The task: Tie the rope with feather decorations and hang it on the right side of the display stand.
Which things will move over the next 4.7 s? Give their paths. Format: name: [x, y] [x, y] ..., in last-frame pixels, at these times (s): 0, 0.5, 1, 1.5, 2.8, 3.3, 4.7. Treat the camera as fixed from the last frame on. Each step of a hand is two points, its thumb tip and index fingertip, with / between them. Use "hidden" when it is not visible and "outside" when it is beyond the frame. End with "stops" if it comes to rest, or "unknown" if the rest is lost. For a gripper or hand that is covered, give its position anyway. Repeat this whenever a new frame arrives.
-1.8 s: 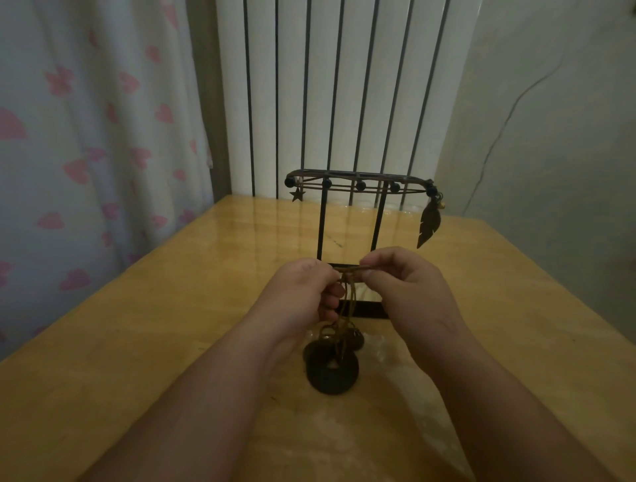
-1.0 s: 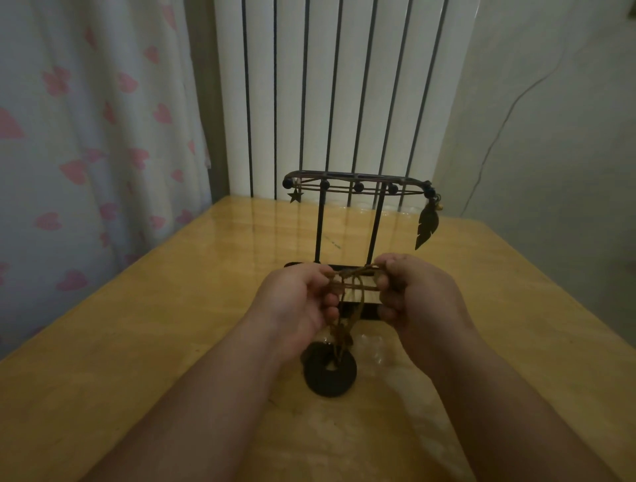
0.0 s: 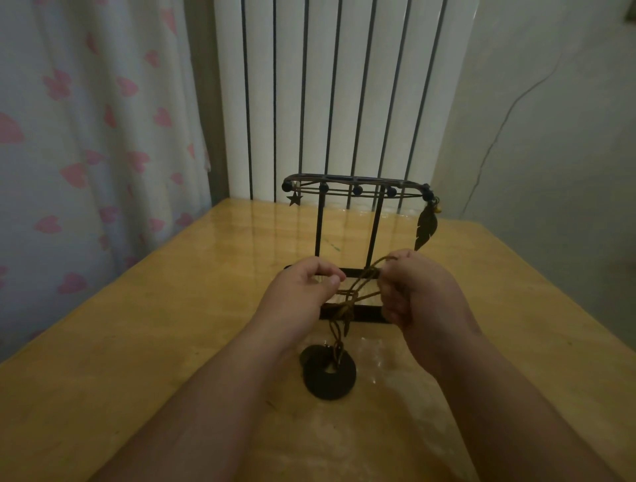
brown cord necklace with dark disc pendants: [333, 360] [332, 361] [332, 363] [333, 361] [334, 359] [331, 343] [330, 341]
left hand: [339, 274]/[349, 271] [373, 304]/[372, 279] [359, 298]/[366, 319] [370, 286]/[370, 302] [339, 269]/[344, 256] [321, 265]/[349, 261] [325, 268]/[343, 266]
right hand: [379, 270]/[375, 271] [378, 262]/[374, 264] [371, 262]/[366, 272] [395, 238]/[375, 263] [375, 260]/[364, 267] [408, 243]/[392, 246] [378, 267]/[363, 263]

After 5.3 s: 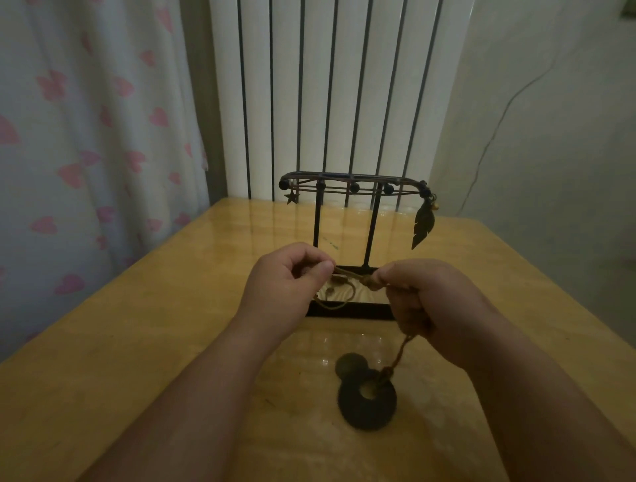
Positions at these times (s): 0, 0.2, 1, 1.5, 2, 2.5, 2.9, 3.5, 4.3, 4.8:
brown cord necklace with dark disc pendants: [370, 384] [387, 389] stops
left hand: [330, 261]/[340, 263] [332, 263]/[341, 262] [356, 275]/[342, 243] [345, 275]/[353, 269] [330, 271]/[330, 241] [346, 274]/[349, 276] [343, 281]/[350, 288] [331, 277]/[345, 289] [346, 290]/[344, 300] [345, 288]/[352, 304]
right hand: [377, 273]/[361, 285] [368, 276]/[357, 289] [370, 264]/[352, 286] [358, 272]/[356, 267] [355, 284]/[359, 283] [350, 283]/[351, 284] [349, 290]/[348, 288] [346, 277]/[345, 280] [340, 294]/[343, 294] [345, 295]/[347, 293]

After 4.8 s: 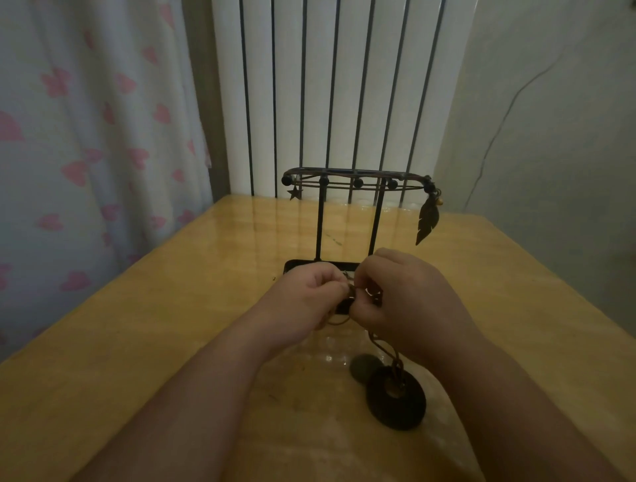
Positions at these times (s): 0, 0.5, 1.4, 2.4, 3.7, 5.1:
brown cord necklace with dark disc pendants: [394, 380] [394, 379] [394, 379] [393, 379] [382, 359] [364, 344]
left hand: [350, 284]/[356, 299] [346, 280]/[350, 289] [343, 275]/[348, 287] [333, 277]/[341, 293] [319, 254]/[328, 260] [329, 262]/[333, 259]
right hand: [350, 291]/[351, 289] [347, 287]/[345, 281] [356, 276]/[351, 270] [371, 282]/[357, 253] [364, 280]/[353, 278] [384, 272]/[388, 278]

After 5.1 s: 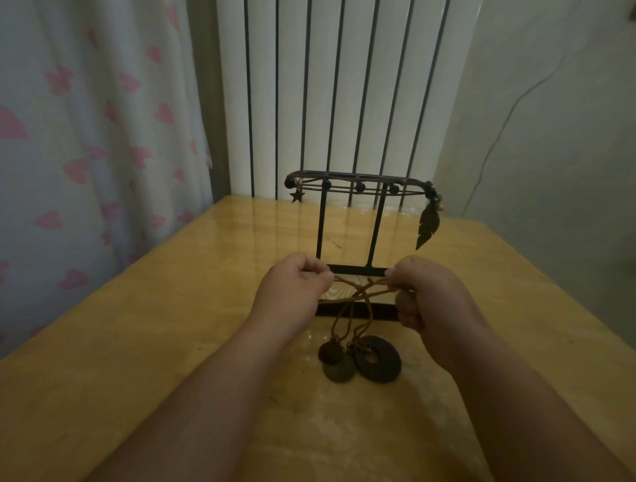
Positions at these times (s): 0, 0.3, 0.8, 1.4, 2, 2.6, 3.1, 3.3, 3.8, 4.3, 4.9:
brown cord necklace with dark disc pendants: [364, 348] [365, 348] [365, 350] [361, 343] [360, 343] [361, 343] [362, 344] [363, 350] [413, 393] [392, 391] [393, 387]
left hand: [330, 266]/[334, 263] [330, 273]/[347, 272] [357, 303]/[360, 283] [346, 278]/[353, 287] [318, 291]/[333, 291] [327, 267]/[351, 249] [332, 256]/[334, 250] [328, 253]/[330, 247] [316, 241]/[317, 251] [325, 263]/[337, 254] [335, 269]/[338, 242]
right hand: [384, 276]/[388, 283] [373, 267]/[362, 289] [374, 272]/[358, 277] [422, 243]/[403, 242] [428, 251]/[430, 245] [401, 261]/[394, 260] [375, 270]/[368, 269] [337, 303]/[330, 300] [373, 340]/[378, 360] [362, 289]/[358, 300] [351, 270]/[345, 272]

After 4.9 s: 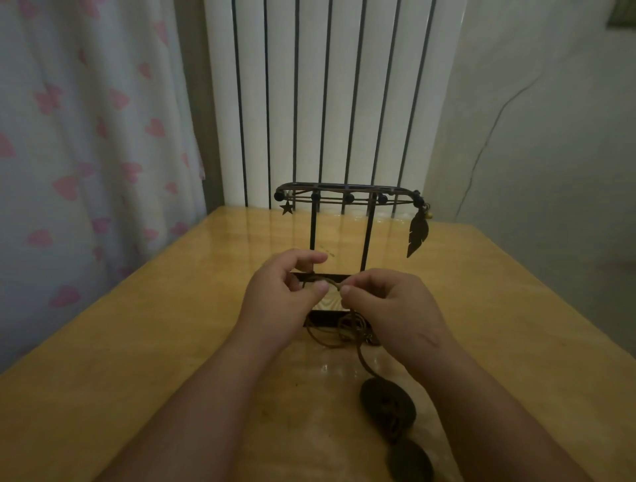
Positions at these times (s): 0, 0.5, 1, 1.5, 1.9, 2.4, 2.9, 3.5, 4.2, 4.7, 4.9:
left hand: [326, 280]/[328, 253] [334, 279]/[339, 274] [334, 280]/[328, 283] [339, 280]/[343, 278] [337, 282]/[344, 282] [337, 276]/[345, 281] [337, 283]/[342, 290] [341, 304]/[337, 312] [342, 303]/[341, 314] stops
right hand: [341, 281]/[335, 283] [352, 271]/[342, 277] [355, 267]/[342, 277] [349, 274]/[339, 279] [347, 277]/[339, 287] [349, 273]/[339, 285] [343, 278]/[337, 293] [341, 305]/[335, 304] [335, 311]/[346, 312] stops

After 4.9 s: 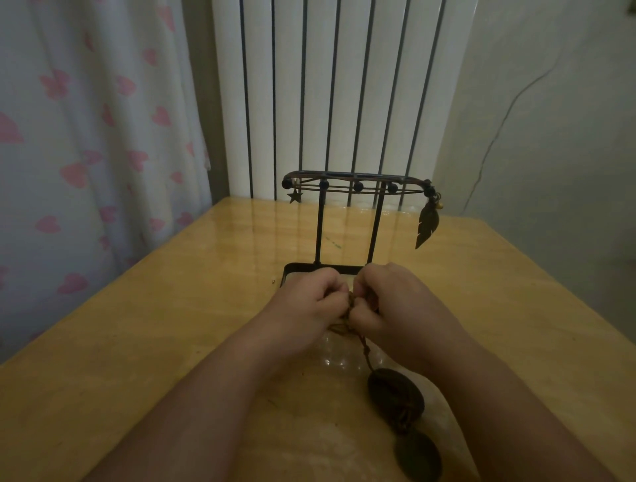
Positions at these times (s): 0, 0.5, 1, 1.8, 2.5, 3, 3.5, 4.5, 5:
left hand: [349, 290]/[350, 304] [346, 288]/[346, 299] [346, 291]/[343, 302] [343, 285]/[345, 297] [343, 283]/[345, 295] [351, 288]/[355, 296] [346, 287]/[347, 298] [344, 285]/[350, 289] [336, 271]/[347, 279]
right hand: [344, 297]/[350, 299] [343, 297]/[343, 294] [341, 297]/[342, 299] [340, 290]/[348, 293] [345, 289]/[346, 286] [348, 288]/[350, 290] [347, 289]/[349, 289] [347, 285]/[341, 282] [352, 270]/[346, 274]

